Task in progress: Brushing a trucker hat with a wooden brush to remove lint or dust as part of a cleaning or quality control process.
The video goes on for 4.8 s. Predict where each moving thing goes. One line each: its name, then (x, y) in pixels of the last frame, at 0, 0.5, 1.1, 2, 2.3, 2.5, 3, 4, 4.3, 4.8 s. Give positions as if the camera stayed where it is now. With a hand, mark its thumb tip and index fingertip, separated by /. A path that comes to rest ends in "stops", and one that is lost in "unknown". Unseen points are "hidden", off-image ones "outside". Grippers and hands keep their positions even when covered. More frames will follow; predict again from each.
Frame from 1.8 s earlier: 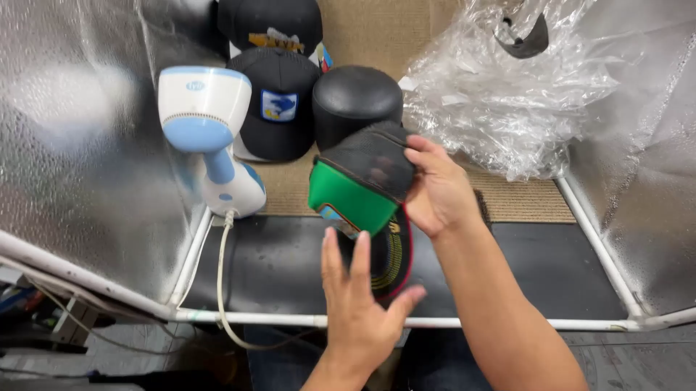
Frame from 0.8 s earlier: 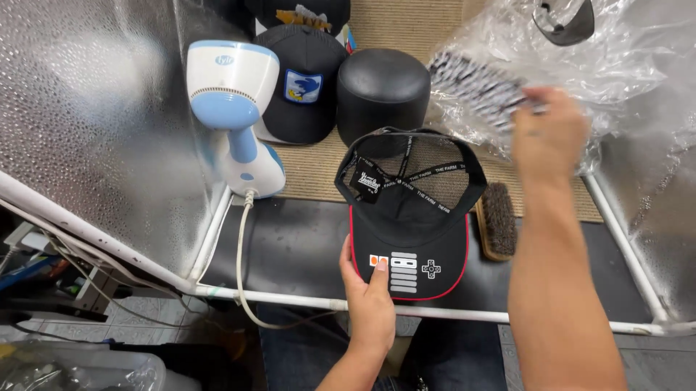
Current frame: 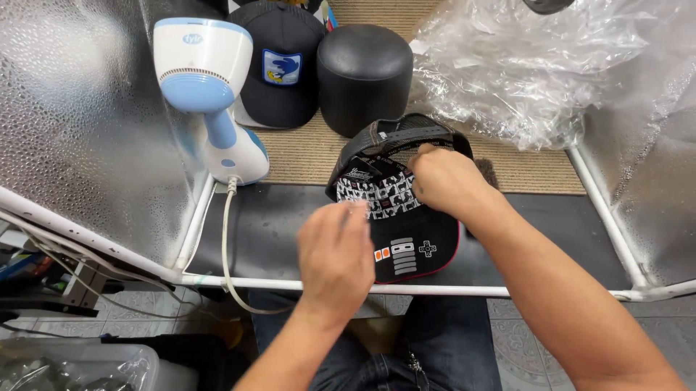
green and black trucker hat: (400, 195) (386, 200) (384, 198) (390, 197) (382, 192) (382, 196) (387, 189) (406, 188) (404, 189) (399, 193)
black and white patterned hat insert: (381, 195) (384, 198) (398, 181) (402, 180) (414, 175) (399, 187) (410, 176) (421, 183) (419, 182) (402, 197)
left hand: (365, 226)/(365, 201) (362, 205)/(360, 191) (360, 187)/(363, 182) (372, 183)/(368, 175) (366, 181)/(365, 179) (363, 193)/(364, 189) (386, 194)/(382, 185) (394, 193)/(387, 193) (394, 195)/(386, 196) (401, 205)/(384, 198)
right hand: (420, 179)/(420, 175) (404, 196)/(406, 191) (361, 236)/(372, 221) (366, 230)/(363, 225) (371, 217)/(383, 213) (418, 183)/(432, 171) (436, 189)/(439, 171) (429, 218)/(433, 210) (430, 220)/(431, 211) (417, 209)/(424, 202)

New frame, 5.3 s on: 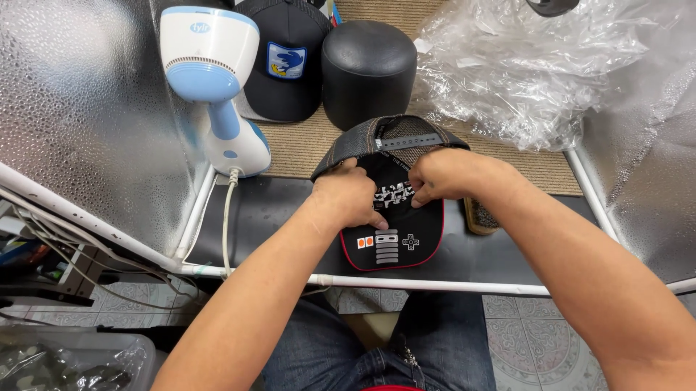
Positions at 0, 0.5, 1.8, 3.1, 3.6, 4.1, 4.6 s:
black and white patterned hat insert: (394, 195) (383, 200) (347, 168) (397, 197) (399, 196) (399, 195) (430, 166)
left hand: (384, 226)/(366, 198) (377, 189)/(377, 188) (327, 163)/(327, 156) (379, 220)/(369, 206) (374, 205)/(370, 197) (372, 195)/(376, 189) (412, 195)/(419, 177)
right hand: (415, 204)/(421, 197) (406, 206)/(408, 201) (359, 212)/(354, 196) (425, 209)/(433, 198) (418, 202)/(428, 192) (419, 194)/(423, 181) (458, 158)/(454, 148)

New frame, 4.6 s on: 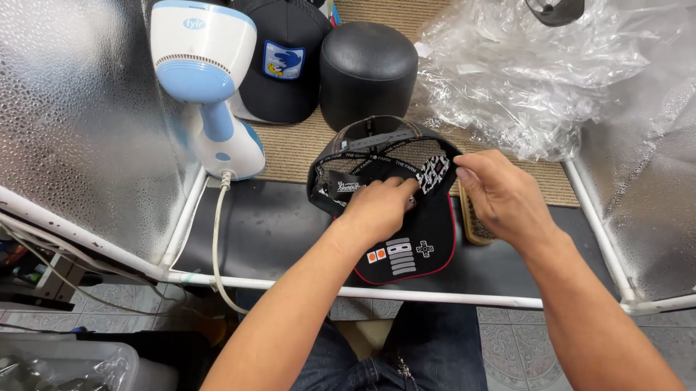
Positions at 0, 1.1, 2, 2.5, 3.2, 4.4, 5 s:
green and black trucker hat: (391, 195) (411, 194) (391, 197) (401, 197) (399, 110) (403, 154) (401, 177)
black and white patterned hat insert: (427, 176) (441, 184) (390, 201) (398, 202) hidden hidden hidden
left hand: (408, 205)/(416, 186) (410, 207)/(436, 191) (364, 199)/(366, 190) (379, 200)/(377, 176) (351, 33)/(353, 36) (347, 83)/(349, 73) (359, 102)/(361, 94)
right hand: (458, 170)/(453, 160) (484, 158)/(480, 153) (417, 191)/(412, 179) (384, 120)/(383, 115) (461, 58)/(441, 19) (430, 81)/(422, 72) (441, 107)/(438, 105)

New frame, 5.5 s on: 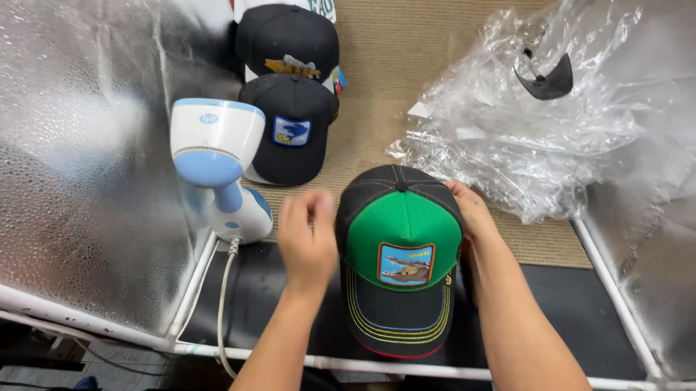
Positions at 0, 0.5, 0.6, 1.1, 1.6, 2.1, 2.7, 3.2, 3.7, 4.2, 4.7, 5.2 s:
wooden bristle brush: (478, 279) (478, 279) (478, 279) (478, 279) (478, 279) (482, 281) (487, 284) (464, 239) (455, 244) (490, 254) (464, 251) (427, 198)
left hand: (324, 196)/(326, 198) (397, 331)/(419, 314) (399, 328)/(417, 315) (394, 326)/(416, 311) (410, 328)/(414, 317) (395, 323)/(414, 315) (424, 301)/(411, 265) (423, 258)/(396, 235) (414, 258)/(373, 218) (416, 256)/(371, 220) (417, 256)/(368, 216) (418, 254)/(359, 216)
right hand: (437, 191)/(437, 190) (437, 195)/(436, 187) (436, 199)/(437, 188) (440, 175)/(427, 190) (436, 195)/(436, 196) (441, 184)/(435, 199) (462, 253)/(480, 228) (486, 259)/(512, 248) (477, 242)/(477, 209) (505, 253)/(504, 223) (475, 246)/(480, 230) (435, 179)/(434, 172)

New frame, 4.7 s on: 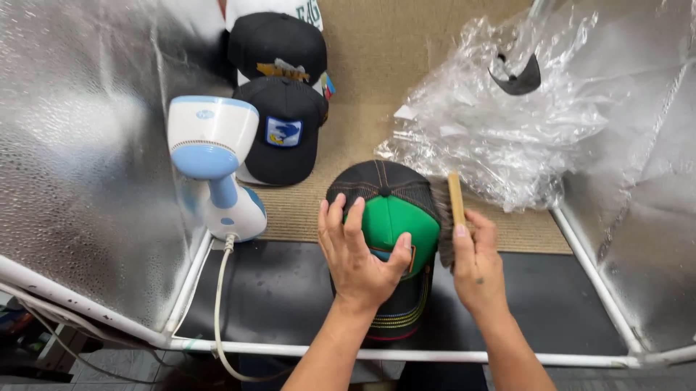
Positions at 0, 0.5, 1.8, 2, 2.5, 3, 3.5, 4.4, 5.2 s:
wooden bristle brush: (449, 219) (413, 170) (382, 200) (408, 167) (421, 180) (435, 192) (471, 242) (446, 173) (360, 159)
left hand: (407, 236)/(360, 199) (408, 234)/(352, 199) (414, 246)/(348, 213) (416, 246)/(350, 215) (417, 244)/(350, 213) (414, 247)/(350, 216) (414, 247)/(347, 216) (407, 249)/(355, 216) (351, 159)/(360, 154)
right hand: (461, 228)/(465, 215) (422, 165)/(421, 162) (401, 212)/(389, 188) (417, 158)/(410, 153) (420, 190)/(423, 199) (446, 194)/(449, 185) (485, 243)/(483, 228) (460, 174)/(466, 171) (355, 257)/(351, 247)

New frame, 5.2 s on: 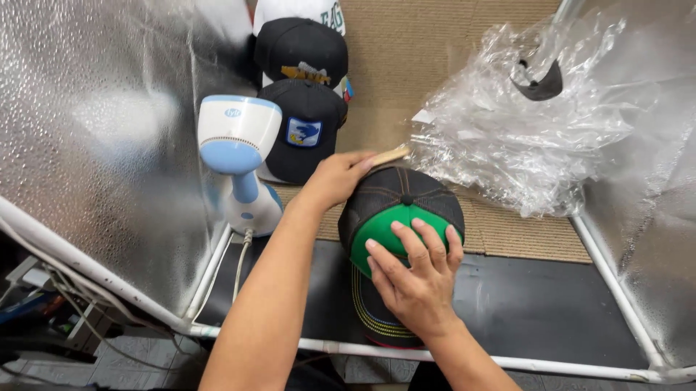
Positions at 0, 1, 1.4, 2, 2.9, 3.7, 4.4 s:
green and black trucker hat: (400, 248) (403, 257) (398, 248) (406, 253) (404, 254) (404, 254) (414, 257)
wooden bristle brush: (381, 161) (425, 169) (361, 165) (360, 184) (338, 238) (339, 230) (390, 188)
left hand: (370, 161)/(378, 157) (418, 162)/(423, 159) (348, 168)/(351, 154) (348, 196)/(353, 169) (331, 245)/(325, 223) (331, 229)/(334, 232) (399, 202)/(393, 184)
right hand: (372, 257)/(369, 246) (373, 256)/(371, 245) (381, 256)/(386, 235) (430, 187)/(427, 172) (426, 190)/(415, 178) stops

